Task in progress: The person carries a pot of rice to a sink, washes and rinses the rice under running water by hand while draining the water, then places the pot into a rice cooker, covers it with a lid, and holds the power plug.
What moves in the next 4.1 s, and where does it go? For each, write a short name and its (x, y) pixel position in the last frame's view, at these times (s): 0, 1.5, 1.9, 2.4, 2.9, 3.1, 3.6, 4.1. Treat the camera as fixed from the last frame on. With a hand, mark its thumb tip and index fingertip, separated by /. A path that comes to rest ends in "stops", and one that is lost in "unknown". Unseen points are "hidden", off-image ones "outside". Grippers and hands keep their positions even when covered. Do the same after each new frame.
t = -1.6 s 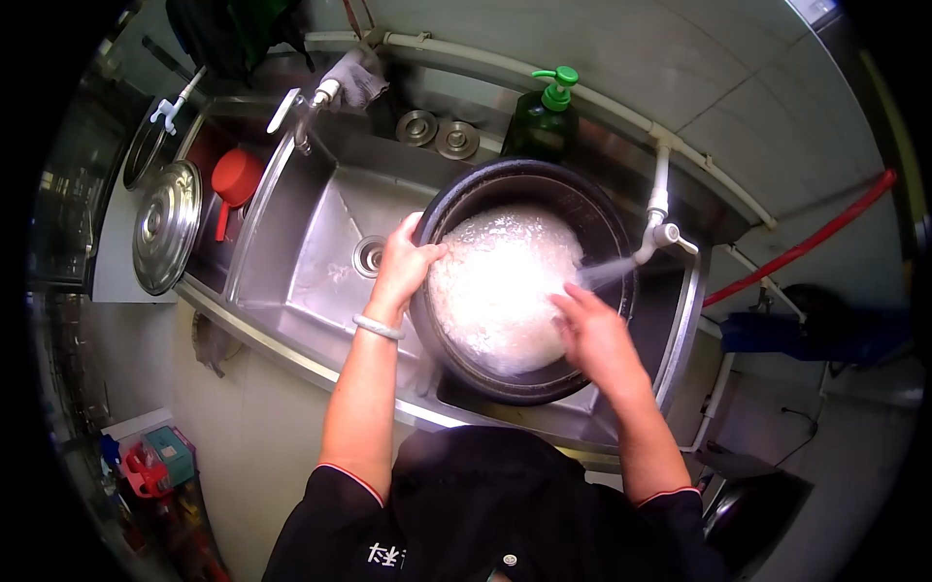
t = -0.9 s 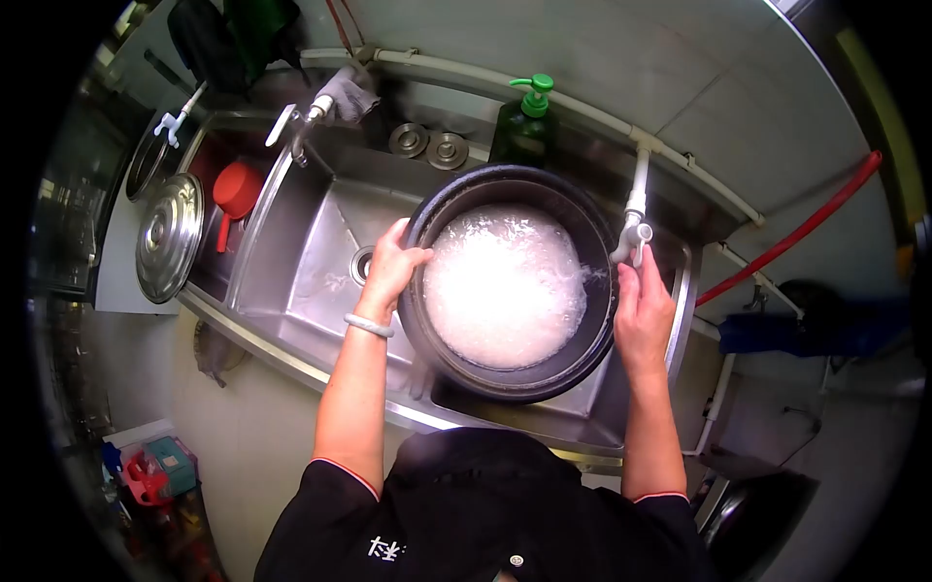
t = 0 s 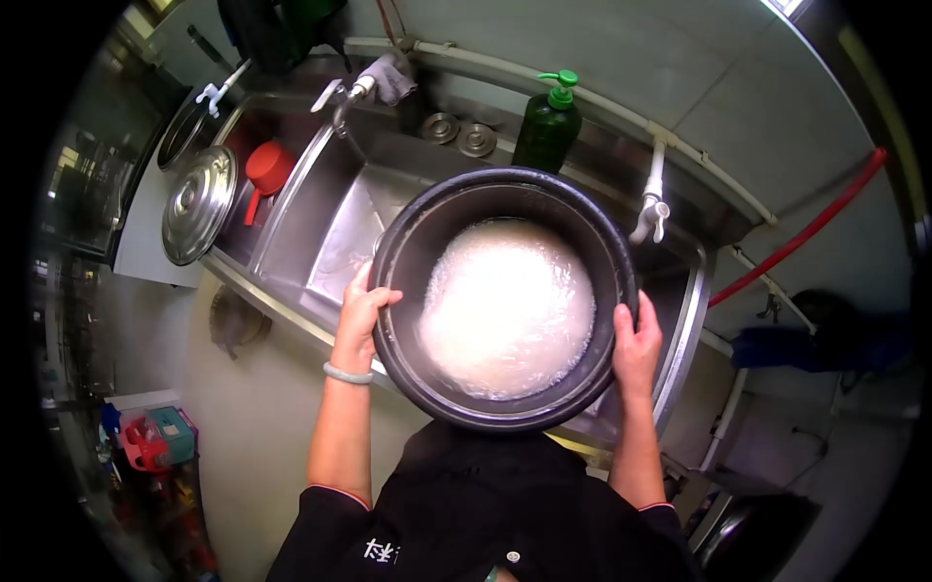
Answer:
black inner pot of rice: (504, 298) (435, 328) (431, 329) (429, 331) (437, 329) stops
left hand: (397, 296)/(396, 260) (355, 356)/(345, 326) (356, 357)/(345, 326) (357, 357)/(349, 333) (351, 353)/(338, 335) (352, 353)/(334, 340) stops
right hand: (622, 307)/(628, 289) (412, 317)/(420, 278) (453, 356)/(453, 348) (442, 406)/(439, 391) (558, 296)/(575, 269) (538, 289)/(544, 266) (439, 296)/(433, 283) (496, 348)/(494, 341)

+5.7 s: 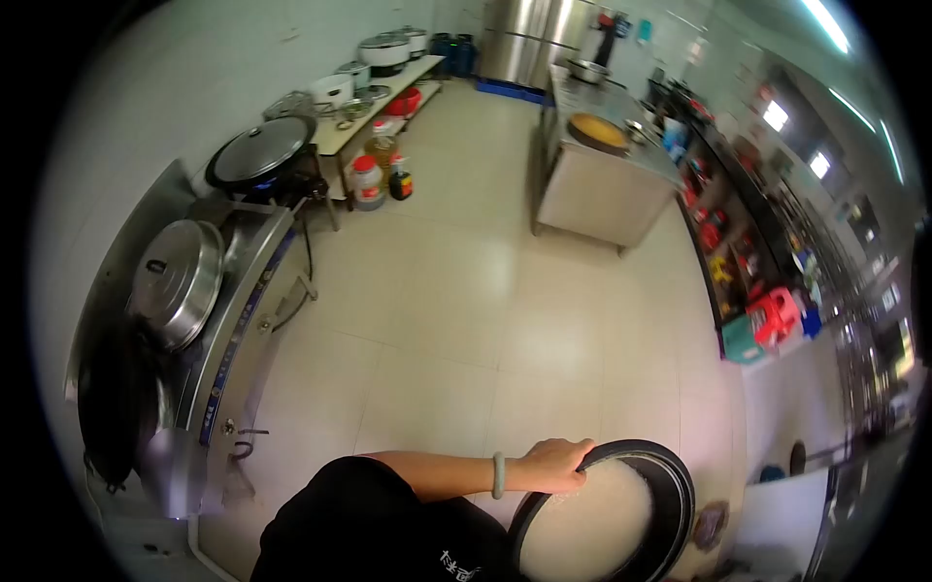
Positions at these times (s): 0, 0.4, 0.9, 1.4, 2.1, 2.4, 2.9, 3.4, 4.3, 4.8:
black inner pot of rice: (601, 517) (564, 337) (508, 178) (480, 108) (444, 65) (426, 59) (395, 52) (359, 56) (330, 87) (330, 89)
left hand: (582, 473)/(588, 455) (496, 286)/(489, 274) (455, 150)/(446, 150) (443, 89)/(435, 88) (418, 55)/(412, 56) (405, 51)/(399, 53) (381, 45)/(376, 50) (348, 48)/(343, 53) (324, 83)/(321, 85) (325, 86)/(322, 89)
right hand: outside (626, 364)/(641, 352) (561, 168)/(562, 161) (517, 96)/(518, 92) (470, 53)/(470, 51) (448, 46)/(447, 45) (410, 38)/(406, 38) (370, 41)/(365, 42) (331, 71)/(329, 71) (331, 71)/(330, 71)

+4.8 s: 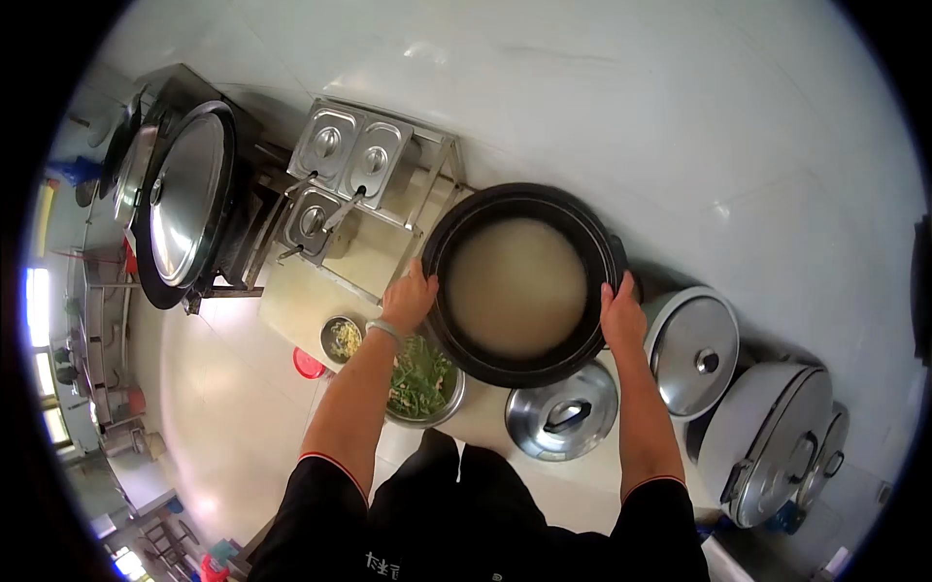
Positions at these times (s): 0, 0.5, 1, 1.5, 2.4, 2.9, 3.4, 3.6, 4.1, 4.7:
steel lid with black handle: (562, 412) (559, 408) (569, 448) (518, 288) (349, 405) (346, 411) (393, 366) (439, 327) (519, 280) (519, 282)
left hand: (435, 279)/(415, 268) (411, 405)/(409, 390) (405, 434)/(405, 422) (374, 455)/(373, 442) (307, 425)/(301, 404) (312, 420)/(305, 402) (369, 383)/(362, 357) (431, 323)/(429, 296) (552, 269)/(554, 251) (547, 265)/(545, 246)
right hand: (608, 288)/(629, 278) (568, 405)/(570, 410) (583, 476)/(590, 458) (511, 266)/(527, 261) (445, 368)/(430, 360) (508, 262)/(507, 248) (481, 285)/(476, 277) (559, 335)/(556, 313) (598, 365)/(616, 348) (595, 348)/(611, 334)

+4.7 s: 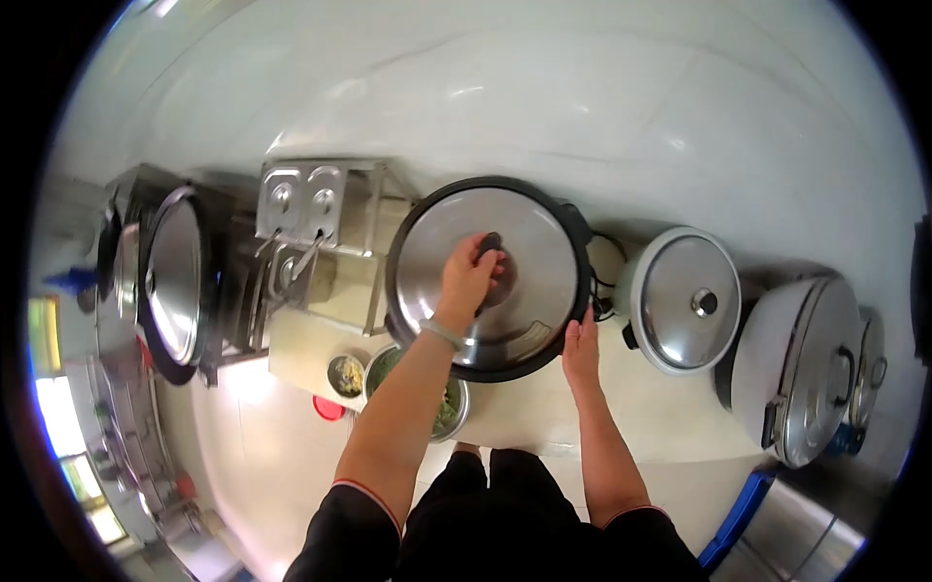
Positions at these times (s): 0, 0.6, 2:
black inner pot of rice: (488, 279) (488, 279) (480, 324)
steel lid with black handle: (488, 276) (500, 274) (482, 323)
white rice cooker body: (488, 285) (494, 287) (481, 329)
left hand: (492, 250)/(488, 234) (393, 433)/(384, 433) (399, 345)/(371, 322)
right hand: (572, 320)/(589, 303) (579, 317)/(595, 301) (560, 374)/(575, 339)

